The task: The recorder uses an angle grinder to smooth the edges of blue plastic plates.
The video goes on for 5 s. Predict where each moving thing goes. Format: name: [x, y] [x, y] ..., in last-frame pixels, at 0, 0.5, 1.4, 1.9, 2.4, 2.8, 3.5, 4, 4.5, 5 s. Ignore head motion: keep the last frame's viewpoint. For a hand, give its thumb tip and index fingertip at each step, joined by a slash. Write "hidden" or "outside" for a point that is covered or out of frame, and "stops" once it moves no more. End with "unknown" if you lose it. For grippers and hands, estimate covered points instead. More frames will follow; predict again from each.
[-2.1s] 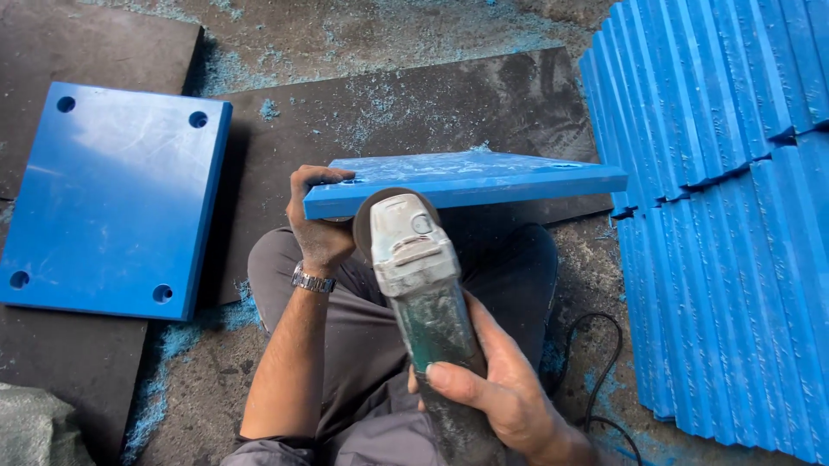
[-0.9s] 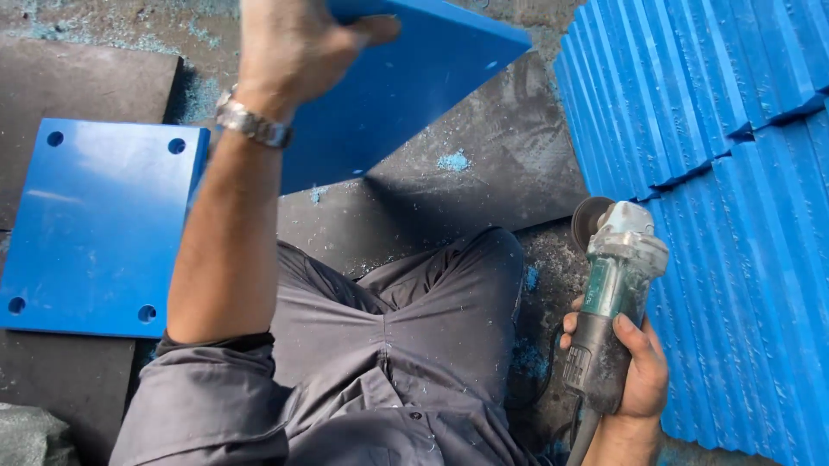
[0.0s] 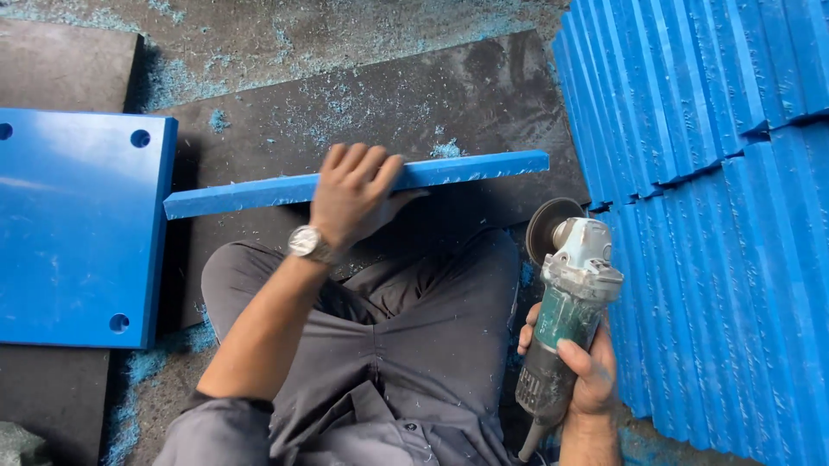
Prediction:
angle grinder: [565, 315] [559, 278] [546, 246] [590, 237] [583, 238] [578, 245] [490, 256] [493, 258] [491, 260] [483, 257]
blue plastic plate with corner holes: [360, 184] [335, 185] [330, 188] [349, 202] [349, 205] [346, 209] [340, 207] [341, 207] [357, 201] [343, 203]
left hand: [407, 194]/[395, 159] [235, 218]/[167, 187] [317, 207]/[288, 190] [341, 222]/[315, 204] [344, 224]/[317, 204] [342, 224]/[319, 206] [342, 226]/[318, 206] [330, 221]/[318, 203] [343, 213]/[330, 201] [264, 240]/[222, 223]
right hand: [565, 344]/[550, 293] [547, 301]/[542, 267] [522, 276]/[530, 243] [562, 251]/[574, 222] [553, 254]/[566, 223] [547, 258]/[560, 228] [469, 282]/[487, 236] [469, 284]/[483, 251] [464, 286]/[477, 259] [454, 272]/[466, 247]

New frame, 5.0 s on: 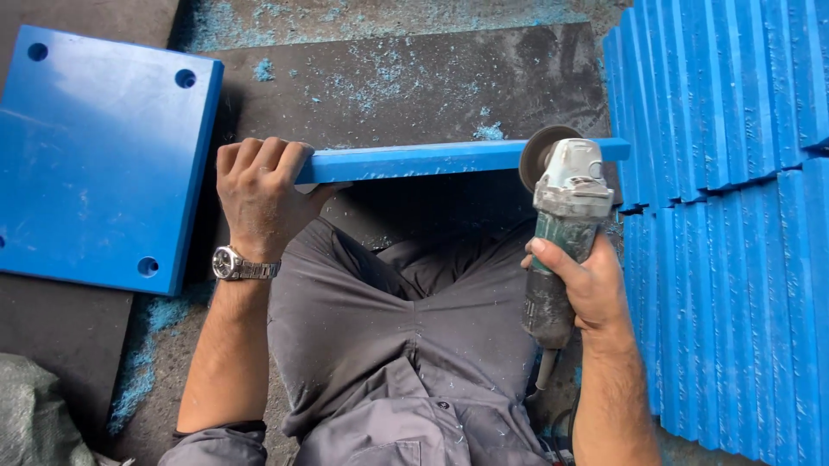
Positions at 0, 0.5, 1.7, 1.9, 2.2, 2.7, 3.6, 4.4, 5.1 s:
angle grinder: [563, 236] [547, 239] [501, 250] [460, 255] [432, 252] [350, 261] [408, 258] [312, 298] [380, 295]
blue plastic plate with corner holes: [427, 159] [422, 161] [426, 169] [421, 170] [424, 169] [420, 168] [422, 169] [432, 167] [441, 169]
left hand: [340, 184]/[308, 158] [339, 182]/[261, 146] [333, 190]/[283, 162] [332, 190]/[282, 162] [323, 187]/[279, 163] [319, 186]/[280, 163] [325, 191]/[288, 164] [320, 192]/[291, 168] [329, 194]/[289, 168]
right hand: [534, 246]/[543, 224] [517, 250]/[525, 228] [470, 270]/[480, 248] [429, 282]/[451, 239] [404, 281]/[427, 238] [333, 298]/[357, 239] [374, 295]/[399, 238] [290, 338]/[314, 290] [378, 331]/[373, 281]

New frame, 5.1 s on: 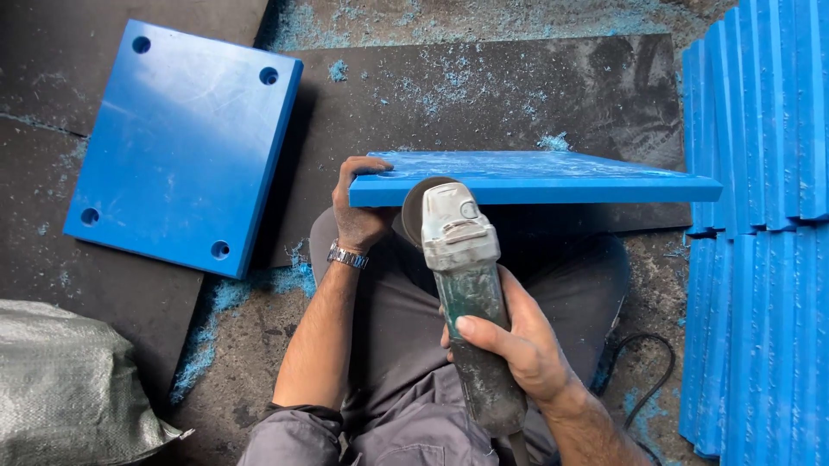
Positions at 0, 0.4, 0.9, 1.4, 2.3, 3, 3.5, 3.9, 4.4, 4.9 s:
angle grinder: [466, 291] [614, 294] [779, 335] [763, 333] [767, 326] [789, 294] [786, 293] [777, 295] [754, 294] [698, 297]
blue plastic plate with corner holes: [525, 176] [514, 184] [516, 186] [571, 95] [576, 130] [541, 173] [541, 177] [539, 173] [531, 173] [528, 175]
left hand: [410, 192]/[380, 165] [411, 198]/[379, 166] [408, 202]/[386, 169] [501, 62]/[498, 22] [566, 154]/[565, 110] [461, 205]/[434, 162] stops
right hand: [468, 325]/[457, 278] [618, 314]/[596, 279] [791, 346]/[743, 317] [778, 350]/[737, 319] [766, 351]/[745, 299] [771, 310]/[760, 269] [760, 311]/[753, 272] [750, 308]/[745, 273] [725, 307]/[720, 273] [672, 311]/[668, 283]

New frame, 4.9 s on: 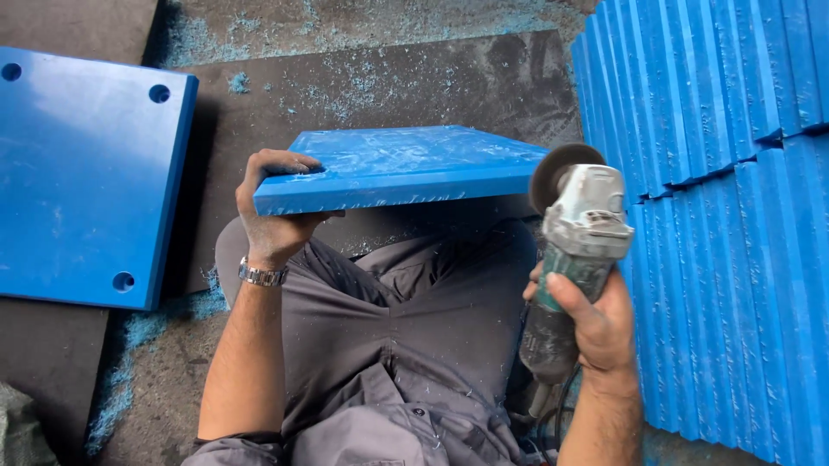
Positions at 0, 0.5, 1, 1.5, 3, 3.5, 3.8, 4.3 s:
angle grinder: [573, 264] [493, 266] [421, 268] [428, 277] [390, 283] [391, 283] [432, 301] [379, 316]
blue plastic plate with corner holes: [408, 166] [407, 165] [404, 164] [400, 170] [388, 176] [384, 176] [374, 180] [389, 184]
left hand: [344, 206]/[300, 167] [341, 205]/[296, 164] [329, 201]/[288, 169] [318, 197]/[288, 169] [315, 196]/[288, 171] [317, 200]/[283, 169] [309, 190]/[247, 161] [316, 215]/[283, 181]
right hand: [549, 281]/[549, 254] [471, 292]/[479, 260] [403, 303]/[425, 243] [410, 308]/[421, 269] [358, 322]/[381, 259] [366, 322]/[384, 267] [413, 336]/[423, 277] [369, 367]/[370, 306]

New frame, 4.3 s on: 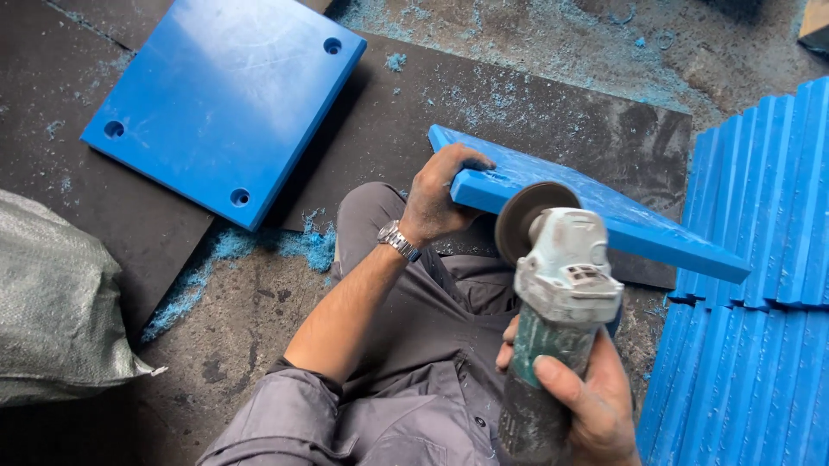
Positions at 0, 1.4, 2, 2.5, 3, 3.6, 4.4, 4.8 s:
angle grinder: [557, 324] [721, 432] [648, 351] [638, 348] [654, 356] [648, 338] [639, 313] [639, 313]
blue plastic plate with corner holes: [583, 207] [614, 197] [526, 127] [545, 144] [563, 174] [546, 236] [571, 222] [575, 212]
left hand: [489, 204]/[486, 164] [540, 185]/[522, 139] [409, 127]/[412, 121] [446, 139]/[442, 124] [501, 154]/[477, 131] [458, 278]/[423, 217] [591, 291]/[540, 208] [610, 286]/[533, 200]
right hand: [544, 366]/[536, 309] [721, 446]/[715, 408] [611, 374]/[661, 358] [604, 370]/[643, 352] [635, 367]/[654, 369] [682, 317]/[650, 294] [661, 342]/[631, 321] [659, 332]/[630, 314]

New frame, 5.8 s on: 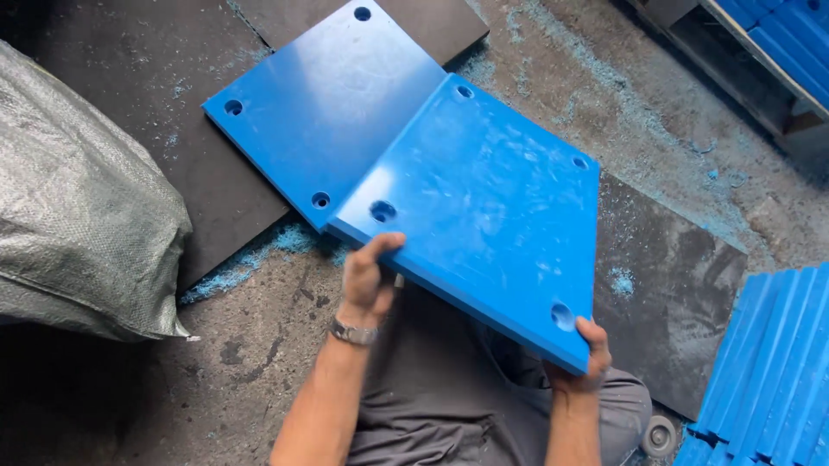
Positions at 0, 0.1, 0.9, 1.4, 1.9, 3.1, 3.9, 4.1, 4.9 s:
blue plastic plate with corner holes: [482, 214] [427, 180] [326, 93] [333, 78] [369, 87] hidden outside stops
blue plastic plate with corner holes: hidden hidden hidden hidden hidden outside outside outside [662, 330]
left hand: [397, 235]/[395, 216] [356, 203]/[355, 184] [304, 164]/[248, 158] [305, 165]/[246, 153] [323, 161]/[267, 149] outside outside outside [521, 184]/[535, 198]
right hand: [586, 318]/[568, 289] [542, 273]/[529, 248] [373, 212]/[371, 212] [375, 165]/[381, 181] [399, 220]/[397, 214] outside unknown

